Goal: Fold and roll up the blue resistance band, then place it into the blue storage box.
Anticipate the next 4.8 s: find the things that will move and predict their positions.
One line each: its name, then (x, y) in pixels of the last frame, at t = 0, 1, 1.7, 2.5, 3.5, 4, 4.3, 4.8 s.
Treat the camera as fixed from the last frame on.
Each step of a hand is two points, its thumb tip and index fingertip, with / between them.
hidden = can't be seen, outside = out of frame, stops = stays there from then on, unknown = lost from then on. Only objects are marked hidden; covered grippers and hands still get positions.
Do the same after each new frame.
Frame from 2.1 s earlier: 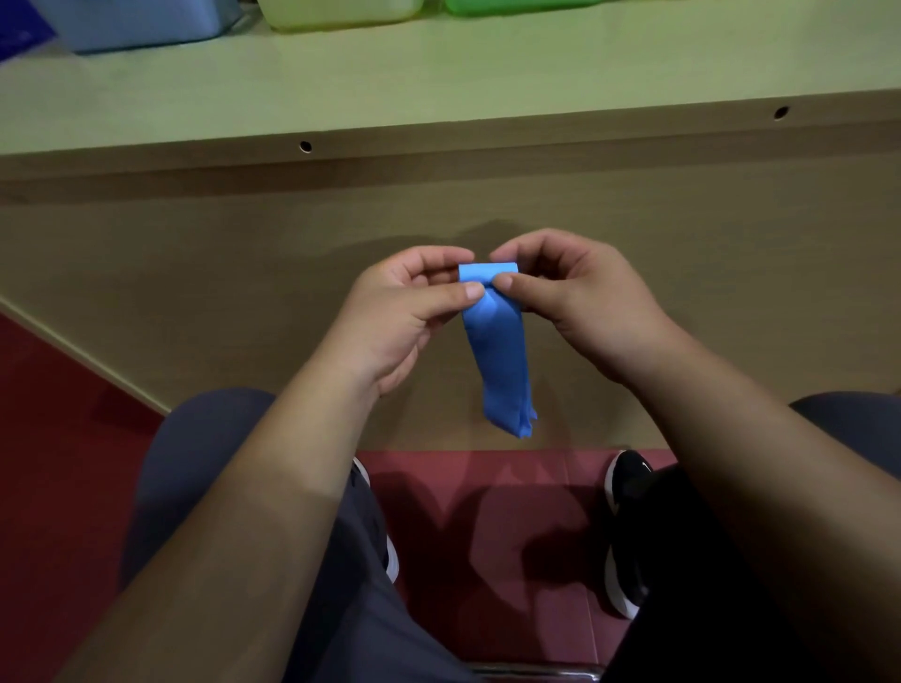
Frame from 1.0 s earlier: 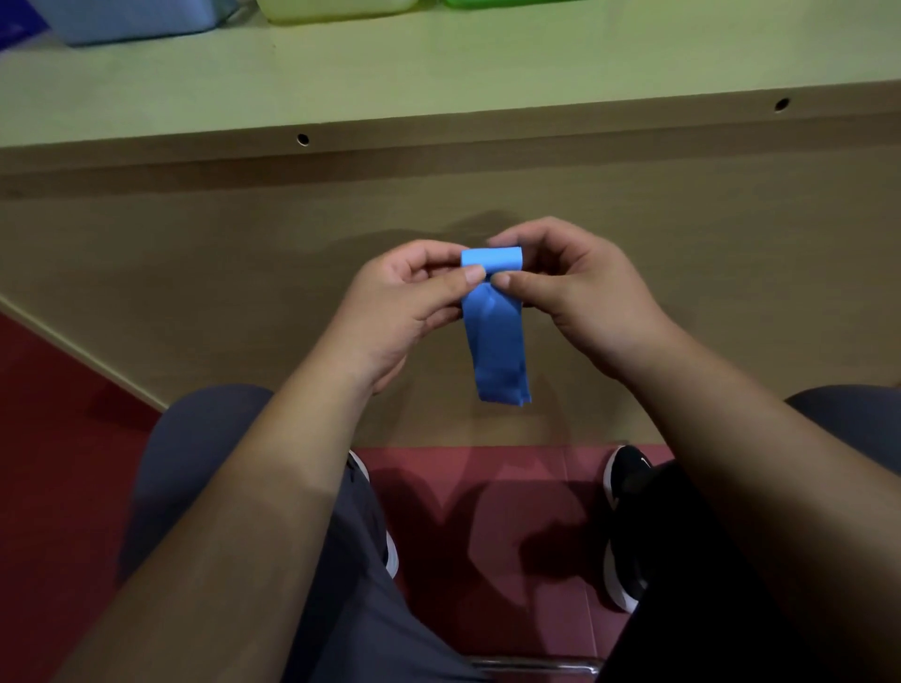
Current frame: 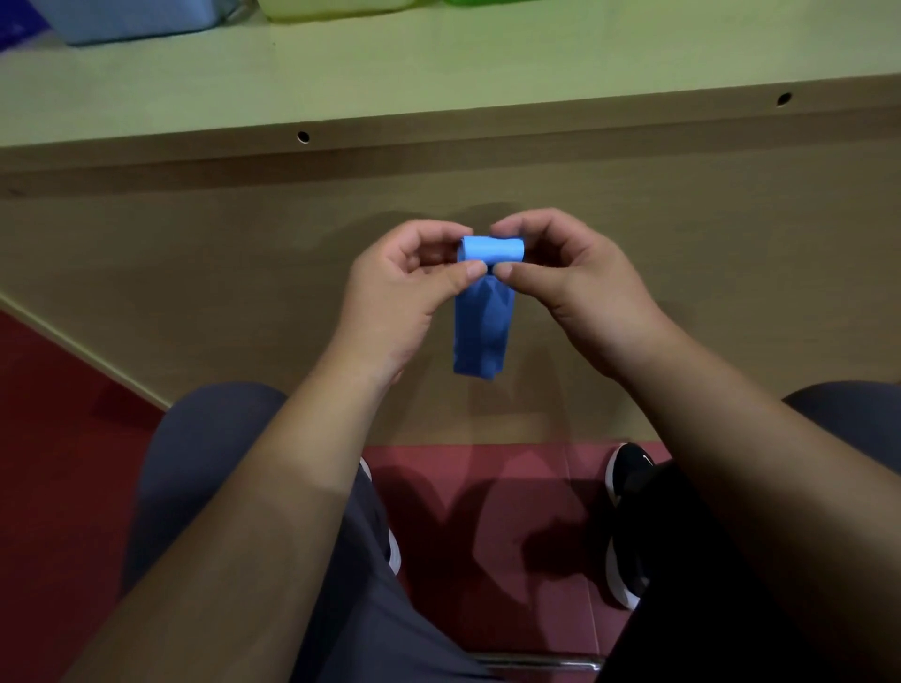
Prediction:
left hand: (473, 276)/(464, 244) (477, 295)/(483, 270) (494, 287)/(486, 257) (485, 290)/(481, 255) (497, 321)/(486, 272) (502, 311)/(500, 264) (491, 291)/(479, 234) (499, 285)/(500, 238)
right hand: (503, 275)/(500, 241) (503, 263)/(513, 256) (519, 251)/(520, 232) (521, 247)/(521, 234) (513, 281)/(504, 256) (514, 264)/(511, 247) (515, 256)/(516, 235) (514, 259)/(520, 234)

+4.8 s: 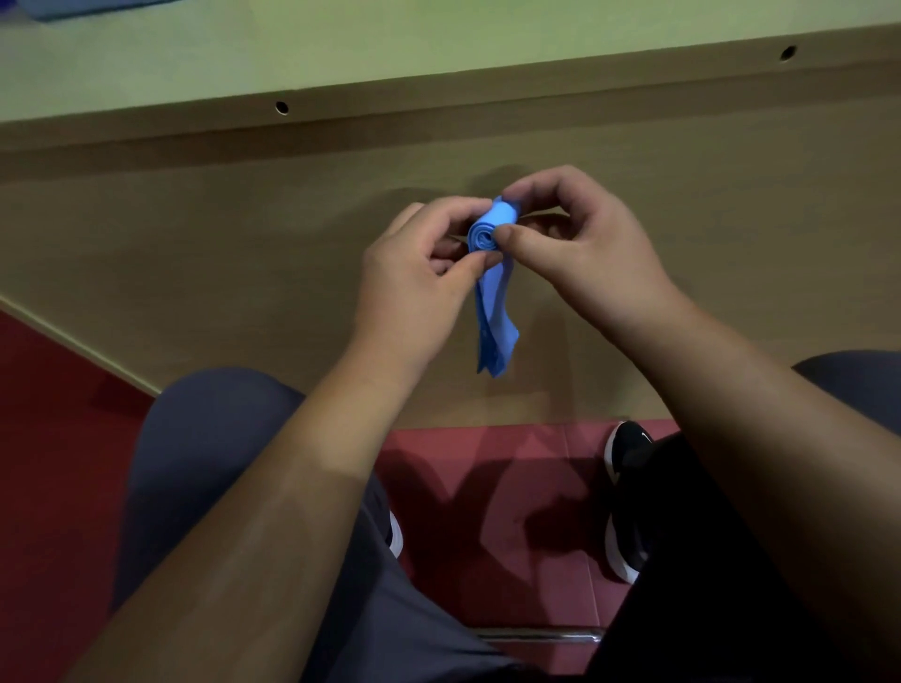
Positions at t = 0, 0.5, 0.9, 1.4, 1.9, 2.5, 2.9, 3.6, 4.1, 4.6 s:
blue resistance band: (493, 253) (487, 252) (500, 256) (476, 258) (473, 261) (475, 267) (480, 267) (479, 273) (484, 265) (479, 263)
left hand: (491, 261)/(491, 211) (472, 265)/(471, 205) (475, 254)/(470, 220) (463, 261)/(459, 212) (463, 250)/(461, 216) (461, 249)/(457, 214) (467, 252)/(458, 220) (463, 253)/(465, 221) (465, 265)/(466, 233) (468, 259)/(468, 223)
right hand: (506, 233)/(512, 207) (510, 223)/(499, 198) (512, 233)/(508, 204) (498, 230)/(487, 212) (499, 233)/(490, 210) (497, 254)/(487, 205) (495, 235)/(493, 209) (499, 252)/(500, 214) (494, 244)/(499, 216) (497, 244)/(497, 220)

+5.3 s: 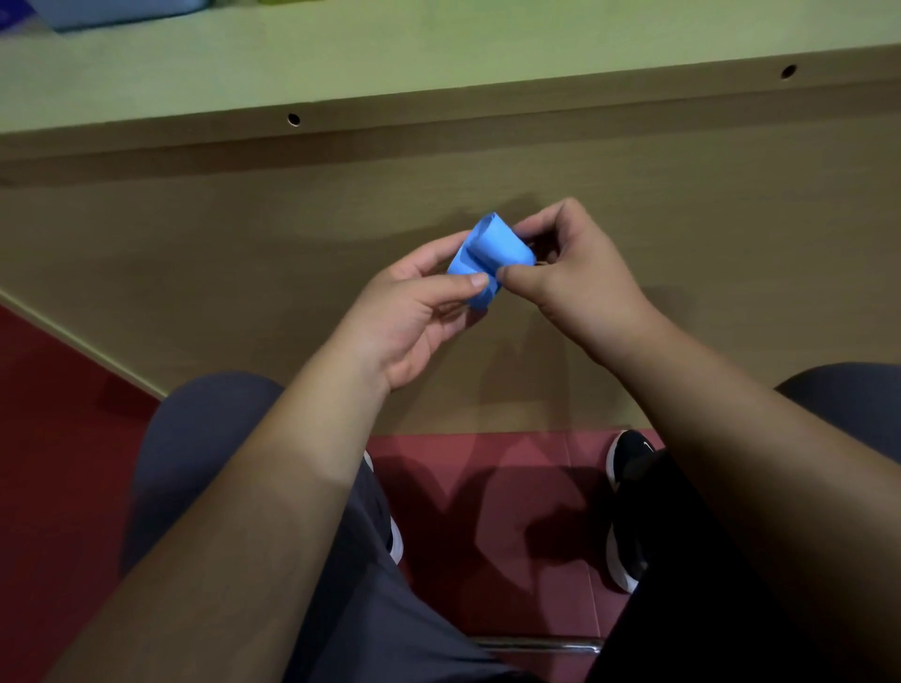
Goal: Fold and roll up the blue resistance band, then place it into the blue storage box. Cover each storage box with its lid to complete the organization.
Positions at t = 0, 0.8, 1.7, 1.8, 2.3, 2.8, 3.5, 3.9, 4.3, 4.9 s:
blue resistance band: (489, 255) (469, 249) (402, 178) (346, 125) outside outside outside outside outside outside
left hand: (482, 289)/(484, 243) (460, 265)/(455, 250) (413, 181)/(401, 172) (365, 128)/(355, 126) outside outside outside outside outside outside
right hand: (504, 274)/(518, 241) (494, 278)/(506, 242) (442, 194)/(446, 191) (393, 142)/(412, 157) outside outside outside outside outside outside

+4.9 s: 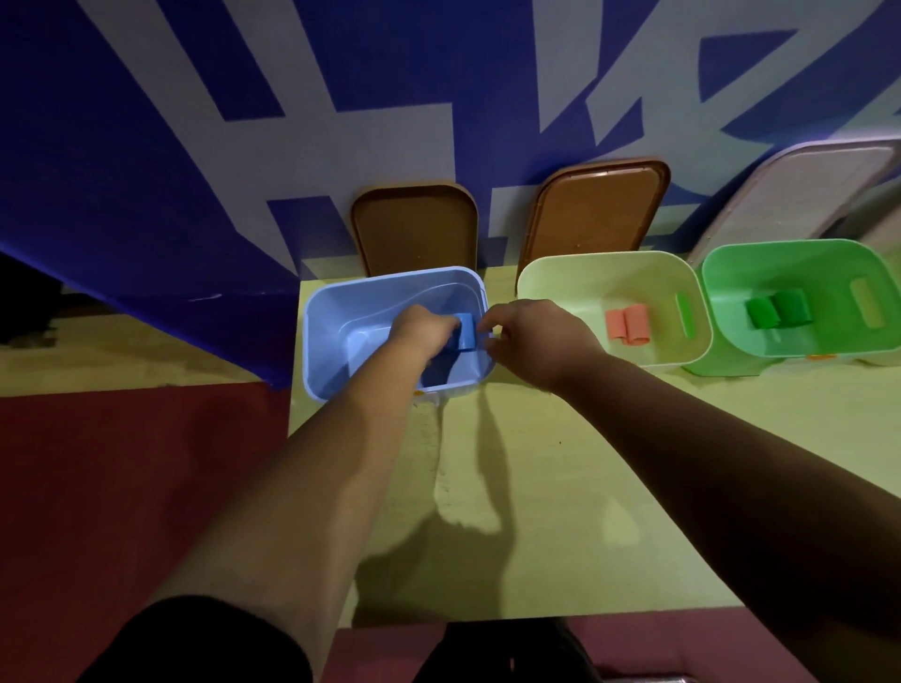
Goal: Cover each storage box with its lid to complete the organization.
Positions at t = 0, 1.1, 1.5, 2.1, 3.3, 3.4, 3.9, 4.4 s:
blue resistance band: (463, 332) (442, 349) (442, 349) hidden hidden hidden hidden hidden
tan brown lid: (415, 230) (390, 253) (363, 294) (389, 327) (411, 327) stops
orange-brown lid: (594, 210) (594, 210) (594, 210) (594, 210) (594, 210) (594, 210) (629, 205) (643, 199)
left hand: (459, 324)/(444, 334) (355, 270)/(367, 288) (327, 326)/(326, 305) (314, 353)/(310, 364) (328, 309)/(325, 283) (380, 276)/(394, 253) (606, 177)/(621, 151) (601, 155)/(608, 153)
right hand: (489, 337)/(480, 331) (444, 243)/(438, 240) (442, 301)/(411, 293) (479, 325)/(480, 332) (506, 299)/(529, 319) (535, 291)/(550, 306) (733, 248)/(724, 270) (743, 223)/(728, 248)

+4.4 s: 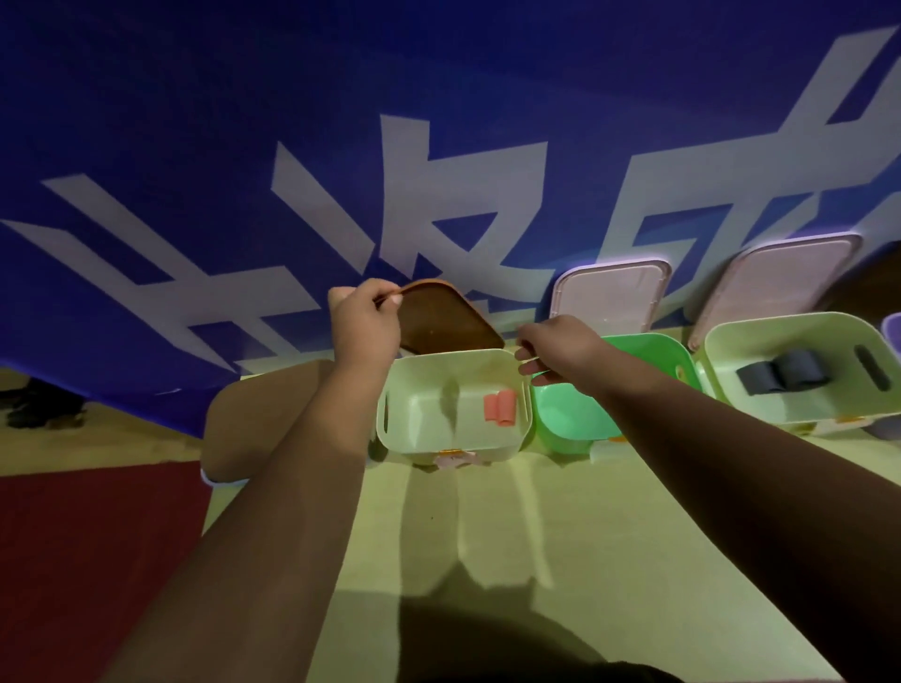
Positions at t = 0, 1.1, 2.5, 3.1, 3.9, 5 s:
orange-brown lid: (439, 318) (461, 394) (443, 399) stops
pink lid: (608, 297) (608, 297) (608, 297) (620, 293) (640, 311) (621, 384)
left hand: (392, 292)/(399, 290) (386, 410)/(388, 398) (446, 381)/(436, 380) (598, 307)/(604, 270) (547, 308)/(555, 304) (596, 428)/(552, 390)
right hand: (520, 333)/(519, 351) (549, 419)/(546, 432) (541, 386)/(553, 361) (731, 348)/(717, 359) (783, 321)/(757, 352) (716, 420)/(722, 414)

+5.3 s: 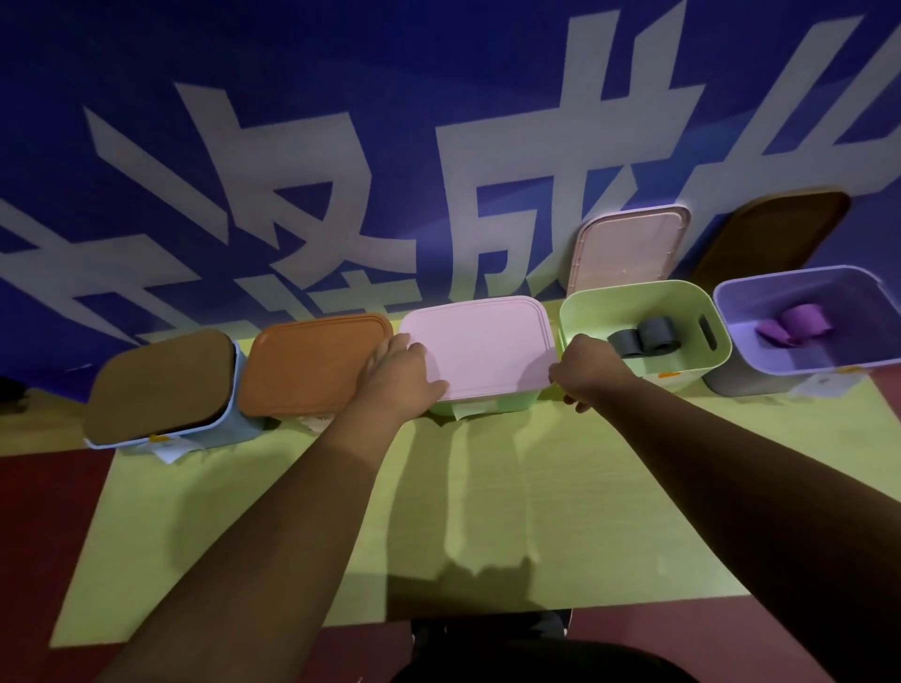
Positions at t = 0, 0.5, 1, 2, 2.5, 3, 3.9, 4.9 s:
pink lid: (628, 248) (628, 248) (635, 243) (647, 237) (650, 308) (638, 327) (639, 330) (630, 327)
dark brown lid: (771, 235) (771, 235) (771, 235) (771, 235) (771, 235) (771, 235) (771, 235) (741, 241)
left hand: (445, 379)/(423, 351) (502, 355)/(495, 333) (609, 278)/(618, 249) (606, 225)/(610, 226) (600, 295)/(590, 310) (599, 343)/(581, 314) (647, 357)/(618, 331) (729, 317)/(710, 286)
right hand: (565, 374)/(567, 381) (612, 343)/(610, 355) (721, 326)/(712, 338) (786, 233)/(756, 277) (754, 297)/(743, 295) (736, 311)/(721, 318) (731, 332)/(719, 329) (821, 221)/(809, 172)

